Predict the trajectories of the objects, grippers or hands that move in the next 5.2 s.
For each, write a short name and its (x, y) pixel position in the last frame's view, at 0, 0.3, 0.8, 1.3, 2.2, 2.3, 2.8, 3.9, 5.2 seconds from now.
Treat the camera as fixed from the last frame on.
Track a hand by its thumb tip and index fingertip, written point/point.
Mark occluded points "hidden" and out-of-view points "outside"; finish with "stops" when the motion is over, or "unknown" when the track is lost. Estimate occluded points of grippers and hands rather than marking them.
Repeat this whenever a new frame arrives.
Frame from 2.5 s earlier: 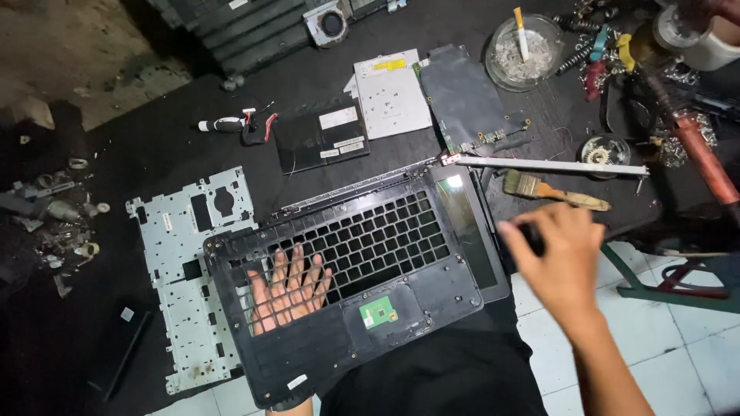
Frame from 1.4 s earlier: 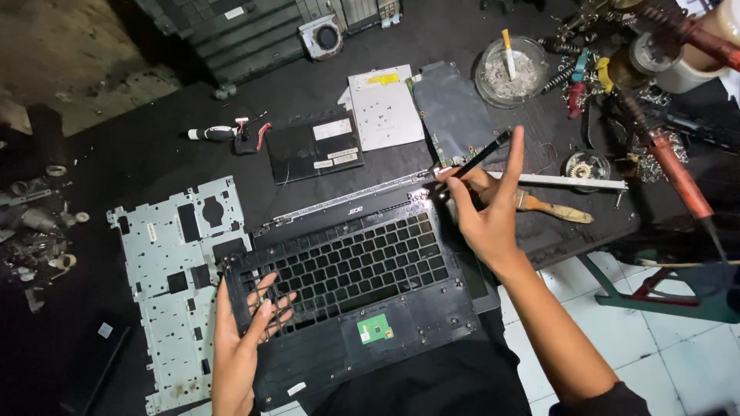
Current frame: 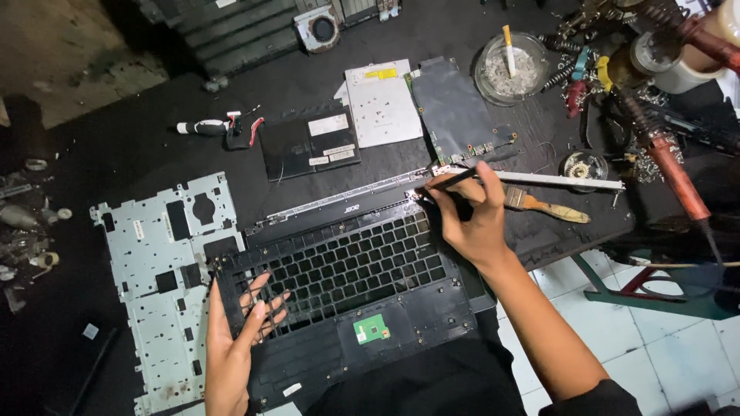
black laptop palmrest with keyboard grid: (347, 299) (348, 298) (348, 298) (348, 299) (374, 297) (368, 291) stops
slim black screwdriver: (453, 180) (455, 183) (446, 184) (445, 185) (394, 194) (392, 193) (362, 221) (284, 229) (243, 224)
left hand: (257, 304)/(209, 274) (258, 302)/(212, 268) (258, 303)/(217, 264) (259, 303)/(218, 264) (307, 298)/(273, 259) (339, 296)/(322, 250) (361, 303)/(341, 253) (354, 299)/(339, 259) (352, 302)/(339, 272)
right hand: (436, 191)/(481, 165) (439, 192)/(482, 170) (430, 196)/(466, 177) (429, 200)/(473, 173) (380, 213)/(409, 173) (377, 215)/(404, 174) (370, 228)/(363, 216) (289, 238)/(276, 210) (255, 240)/(235, 198)

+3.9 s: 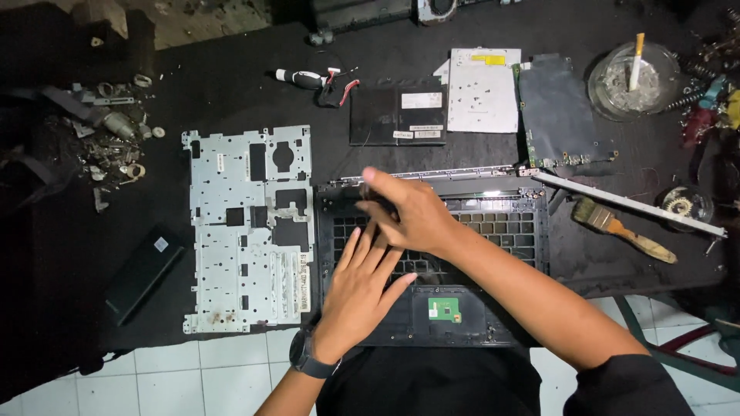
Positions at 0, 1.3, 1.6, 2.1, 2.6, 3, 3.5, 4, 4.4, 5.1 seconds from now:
slim black screwdriver: (365, 192) (327, 178) (326, 179) (326, 183) (327, 212) (328, 240) (316, 268) (340, 288) (323, 323) (389, 324)
left hand: (416, 276)/(407, 235) (413, 279)/(403, 247) (408, 277)/(405, 242) (409, 278)/(404, 242) (411, 280)/(404, 249) (325, 313)/(309, 264) (336, 321)/(327, 253) (337, 307)/(331, 237) (328, 310)/(343, 260) (341, 313)/(348, 259)
right hand: (363, 203)/(369, 171) (331, 197)/(329, 151) (333, 196)/(322, 150) (333, 201)/(325, 156) (324, 212)/(299, 188) (328, 258)/(336, 200) (330, 279)/(309, 264) (339, 305)/(338, 263) (335, 328)/(319, 311) (383, 337)/(397, 312)

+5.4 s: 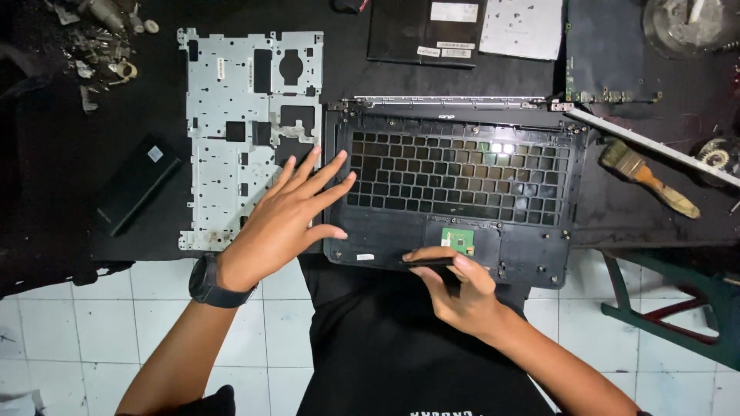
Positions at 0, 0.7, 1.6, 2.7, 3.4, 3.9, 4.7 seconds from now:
slim black screwdriver: (430, 262) (415, 279) (433, 285) (474, 230) (469, 226) (603, 215) (551, 228)
left hand: (344, 239)/(356, 183) (345, 237)/(358, 181) (345, 235)/(361, 174) stops
right hand: (417, 268)/(451, 247) (425, 296)/(417, 260) (437, 310)/(438, 264) (474, 234)/(489, 235) (471, 224)/(480, 231) (559, 217)/(661, 215) (530, 231)/(589, 234)

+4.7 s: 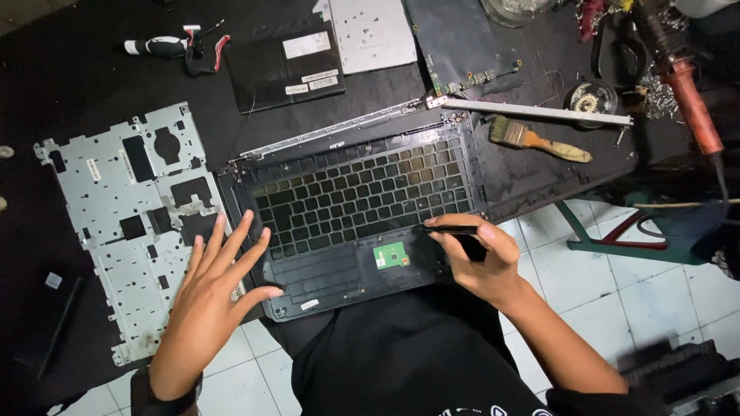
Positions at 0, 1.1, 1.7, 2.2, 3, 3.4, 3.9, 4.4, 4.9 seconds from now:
slim black screwdriver: (451, 230) (466, 270) (466, 286) (527, 220) (532, 252) (534, 255) (559, 270) (559, 249) (554, 214)
right hand: (441, 234)/(476, 232) (450, 272)/(493, 281) (447, 283)/(487, 302) (495, 227)/(563, 221) (503, 259)/(573, 253) (506, 259)/(568, 259) (523, 267)/(602, 280) (524, 254)/(603, 254) (521, 218)/(591, 215)

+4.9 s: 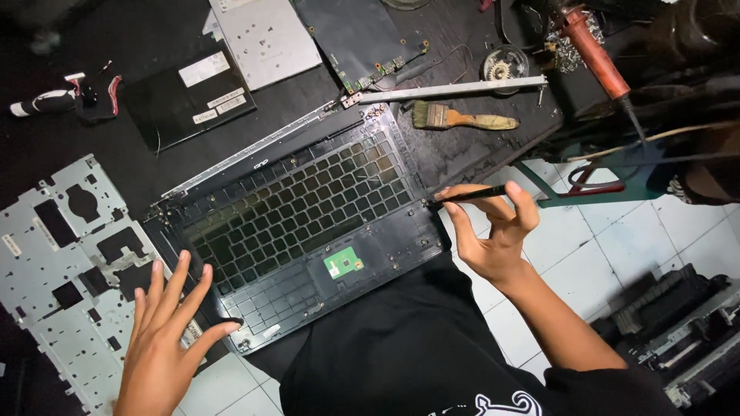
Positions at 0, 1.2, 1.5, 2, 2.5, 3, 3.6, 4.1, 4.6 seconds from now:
black laptop palmrest with keyboard grid: (310, 228) (310, 228) (310, 228) (310, 228) (310, 228) (310, 228) (294, 230) (303, 230) (303, 234)
slim black screwdriver: (473, 194) (470, 196) (355, 337) (371, 319) (351, 320) (327, 315) (226, 304) (225, 306) (230, 301)
left hand: (230, 329)/(211, 265) (230, 329)/(208, 271) (356, 344)/(357, 295) (348, 322)/(364, 335) (338, 331)/(357, 328) (322, 319)/(335, 320) (233, 308)/(244, 327) (236, 306)/(227, 264) (235, 307)/(256, 299)
right hand: (450, 202)/(500, 190) (446, 217)/(461, 192) (374, 346)/(357, 321) (393, 309)/(387, 304) (427, 246)/(426, 252) (462, 195)/(441, 188) (424, 207)/(401, 180) (412, 145)/(392, 95) (392, 116)/(386, 109)

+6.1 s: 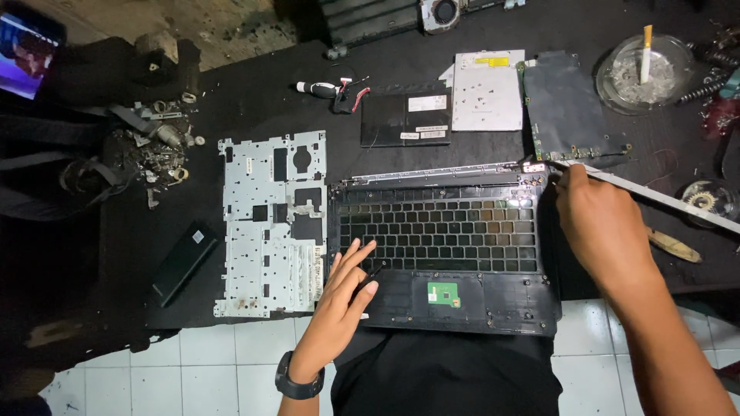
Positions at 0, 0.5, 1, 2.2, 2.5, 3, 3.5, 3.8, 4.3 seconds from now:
slim black screwdriver: (371, 275) (348, 281) (424, 259) (414, 302) (432, 293) (438, 296) (422, 312) (444, 325) (595, 215)
left hand: (375, 282)/(368, 299) (360, 276)/(373, 268) (449, 271)/(443, 246) (428, 304)/(418, 314) (440, 306)/(452, 306) (428, 308)/(447, 313) (430, 324)/(420, 320) (449, 348)/(435, 331) (416, 281)/(425, 241)
right hand: (569, 195)/(580, 191) (568, 195)/(586, 188) (464, 264)/(456, 265) (434, 331)/(431, 301) (473, 293)/(467, 298) (463, 281)/(461, 280) (445, 325)/(448, 287) (467, 327)/(451, 319) (559, 222)/(654, 184)

